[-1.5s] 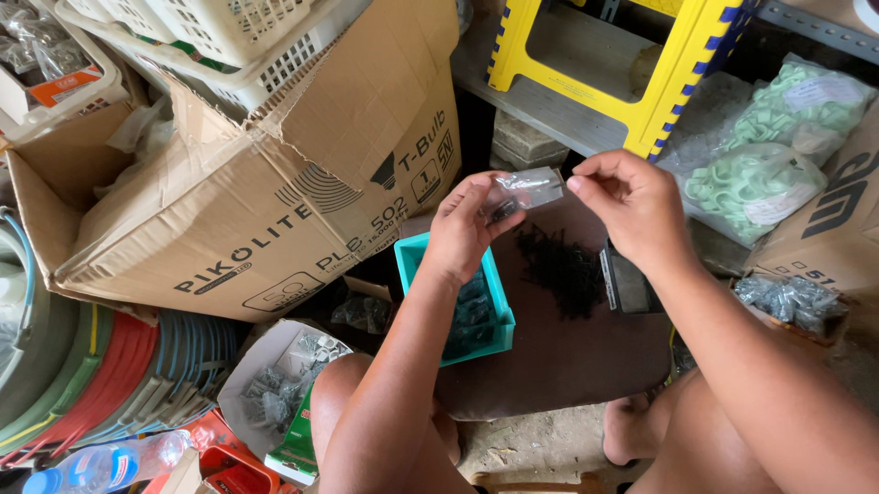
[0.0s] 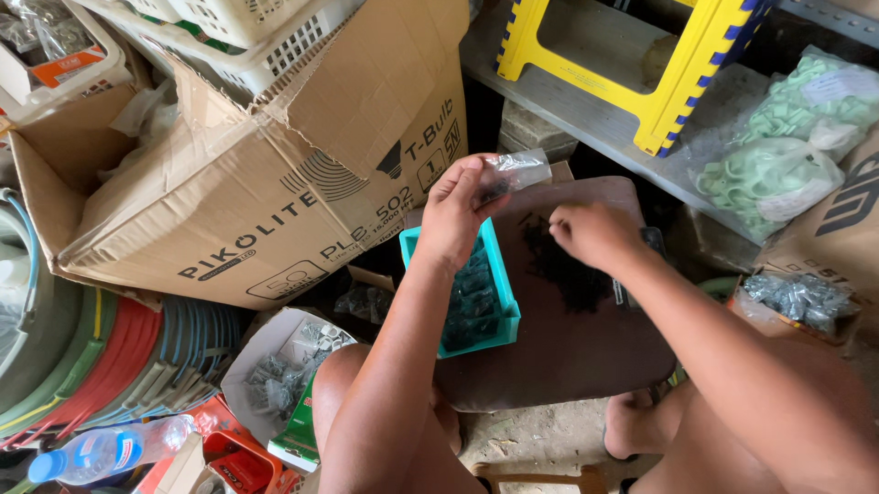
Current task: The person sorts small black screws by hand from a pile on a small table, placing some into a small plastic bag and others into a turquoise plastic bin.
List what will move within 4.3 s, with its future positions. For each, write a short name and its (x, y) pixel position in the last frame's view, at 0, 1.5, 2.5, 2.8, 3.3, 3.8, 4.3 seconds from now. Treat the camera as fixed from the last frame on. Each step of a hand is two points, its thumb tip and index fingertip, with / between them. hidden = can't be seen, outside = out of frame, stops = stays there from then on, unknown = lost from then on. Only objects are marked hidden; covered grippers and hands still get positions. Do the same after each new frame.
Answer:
small clear plastic bag: (514, 174) (517, 178) (538, 196) (539, 196) (523, 180) stops
left hand: (476, 160)/(492, 156) (479, 166)/(495, 161) (510, 176)/(528, 172) (511, 175)/(530, 171) (484, 167)/(499, 162) (497, 167)/(516, 167) (489, 171)/(507, 171)
right hand: (556, 226)/(555, 227) (549, 217)/(549, 215) (543, 214)/(539, 187) (545, 217)/(537, 197) (573, 184)/(570, 178) (558, 264)/(557, 271) (562, 268)/(561, 272)

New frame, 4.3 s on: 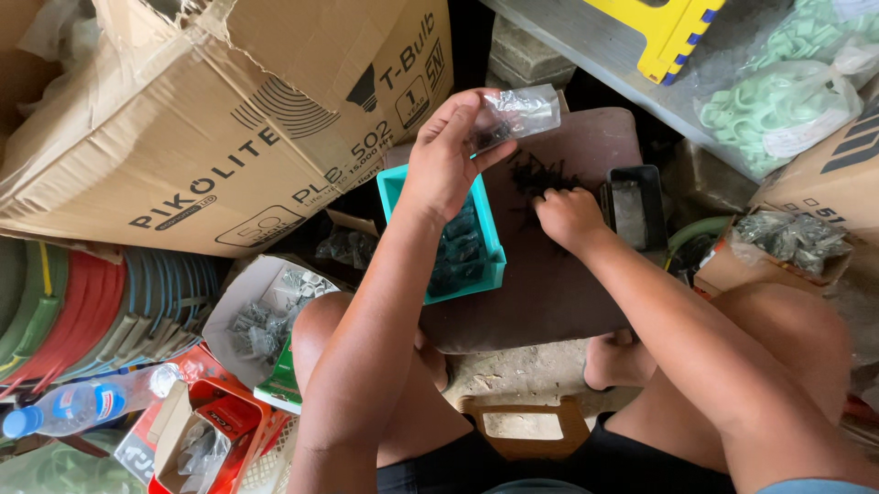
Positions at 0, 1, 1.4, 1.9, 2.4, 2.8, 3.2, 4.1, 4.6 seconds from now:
small clear plastic bag: (518, 115) (514, 107) (526, 111) (533, 119) (525, 119) (510, 104) (511, 106) (508, 99) (526, 109)
left hand: (472, 99)/(494, 100) (467, 97)/(485, 89) (479, 97)/(502, 94) (496, 100)/(515, 93) (489, 101)/(507, 95) (463, 91)/(483, 84) (466, 91)/(484, 82) (459, 90)/(479, 81) (483, 98)/(501, 89)
right hand: (552, 211)/(550, 215) (570, 116)/(561, 86) (591, 99)/(598, 87) (547, 136)/(545, 111) (553, 137)/(548, 120) (550, 136)/(552, 125) (525, 216)/(522, 216) (565, 97)/(553, 90) (579, 97)/(576, 84)

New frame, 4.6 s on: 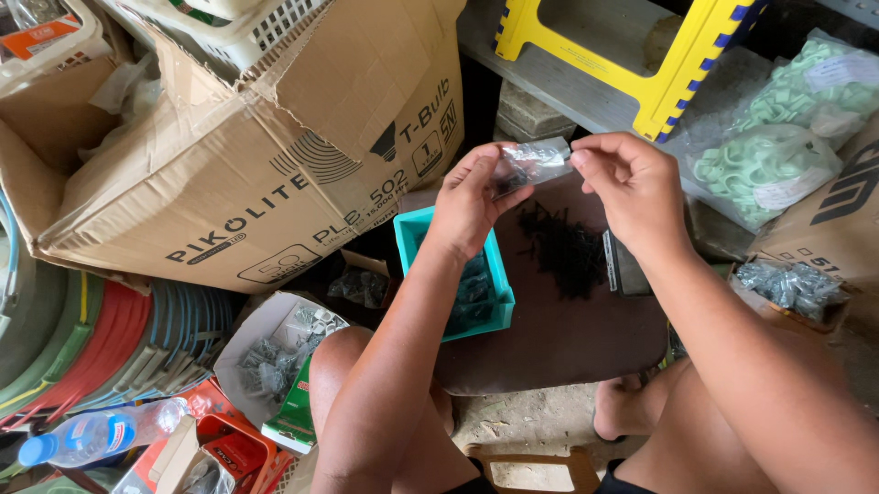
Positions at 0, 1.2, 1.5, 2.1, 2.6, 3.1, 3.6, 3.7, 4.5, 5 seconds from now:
small clear plastic bag: (532, 163) (513, 157) (516, 158) (515, 155) (515, 157) (537, 173) (535, 176) (534, 173) (521, 161) (516, 158)
left hand: (493, 153)/(509, 145) (473, 145)/(489, 138) (476, 146)/(492, 140) (473, 144)/(491, 137) (475, 146)/(491, 140) (505, 156)/(521, 150) (503, 159)/(521, 154) (500, 158)/(518, 153) (479, 152)/(496, 145) (475, 149)/(492, 142)
right hand: (578, 154)/(576, 144) (550, 217)/(546, 211) (554, 256)/(553, 259) (545, 238)/(548, 240) (602, 144)/(608, 132) (553, 186)/(544, 167) (556, 191)/(548, 175) (566, 185)/(562, 174) (533, 253)/(528, 252) (524, 235)/(528, 235)

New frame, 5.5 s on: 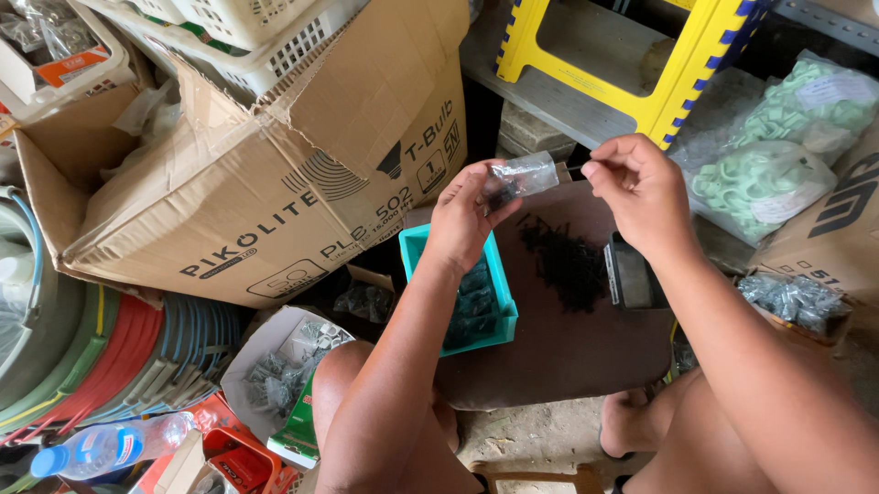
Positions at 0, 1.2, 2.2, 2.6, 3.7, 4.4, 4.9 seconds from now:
small clear plastic bag: (521, 177) (538, 195) (515, 181) (517, 179) (522, 179) (533, 185) (535, 187)
small black screw: hidden hidden hidden hidden (595, 163) (567, 177) hidden
left hand: (482, 171)/(498, 164) (504, 180)/(523, 175) (478, 172)/(493, 164) (478, 172)/(493, 163) (484, 175)/(500, 166) (495, 178)/(511, 170) (500, 178)/(516, 169)
right hand: (590, 168)/(597, 154) (538, 209)/(527, 190) (557, 268)/(553, 263) (550, 269)/(551, 273) (592, 176)/(591, 163) (569, 182)/(575, 170) (543, 189)/(542, 168)

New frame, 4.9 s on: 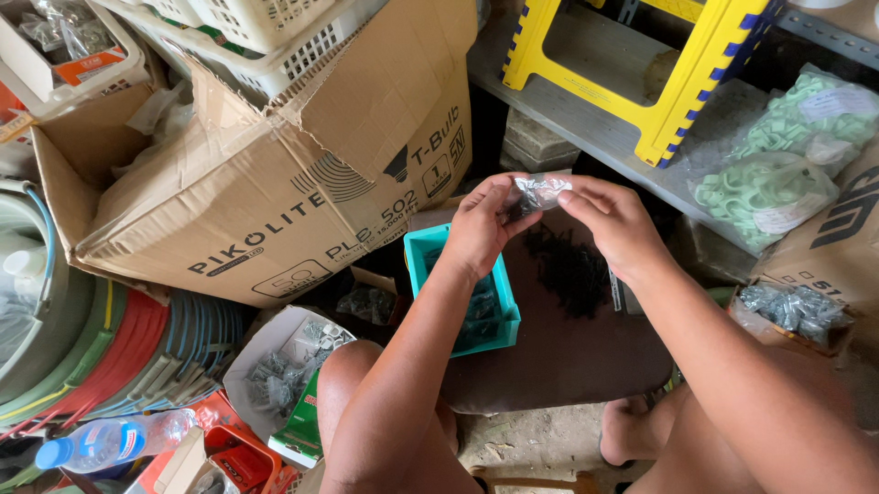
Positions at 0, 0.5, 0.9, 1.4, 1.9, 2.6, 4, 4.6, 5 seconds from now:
small clear plastic bag: (540, 192) (541, 193) (529, 185) (530, 182) (523, 180) (534, 186) (543, 201) (531, 186) (532, 186)
left hand: (506, 183)/(522, 174) (506, 182)/(522, 177) (494, 180)/(508, 172) (495, 178)/(508, 170) (488, 175)/(503, 166) (496, 182)/(510, 174) (517, 189)/(534, 183) (494, 182)/(509, 174) (497, 181)/(510, 173)
right hand: (548, 193)/(547, 173) (547, 210)/(544, 191) (571, 194)/(568, 183) (552, 281)/(546, 277) (545, 243)/(547, 246) (594, 175)/(596, 161) (553, 205)/(547, 191) (555, 239)/(552, 239) (529, 283)/(527, 281)

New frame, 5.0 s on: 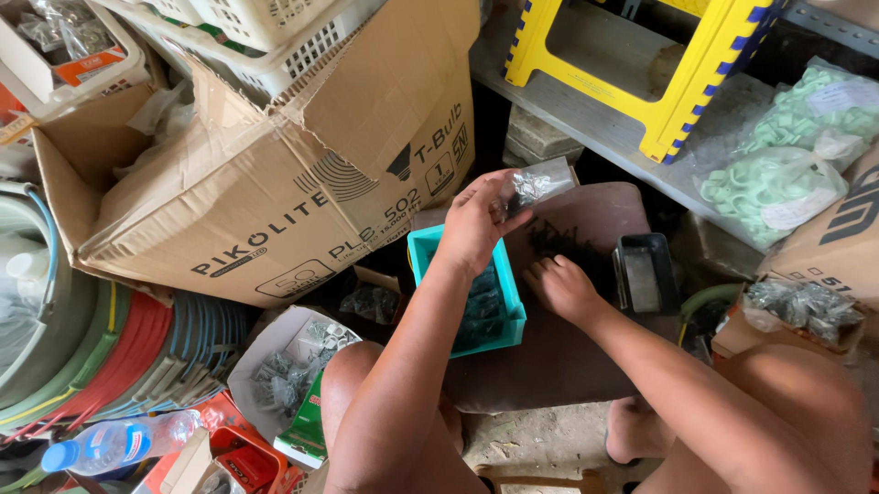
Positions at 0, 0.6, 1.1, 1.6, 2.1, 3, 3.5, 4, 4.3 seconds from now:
small clear plastic bag: (538, 184) (537, 181) (536, 180) (550, 191) (552, 201) (547, 183) (533, 175) stops
left hand: (503, 179)/(516, 171) (500, 175)/(512, 169) (495, 177)/(510, 170) (514, 184)/(530, 177) (532, 194)/(543, 180) (514, 184)/(522, 175) (499, 178)/(510, 163) stops
right hand: (534, 281)/(532, 279) (537, 233)/(540, 236) (616, 162)/(606, 144) (554, 198)/(551, 177) (555, 214)/(545, 197) (611, 164)/(601, 155) (567, 268)/(561, 268) (567, 268)/(566, 268) (561, 243)/(564, 249)

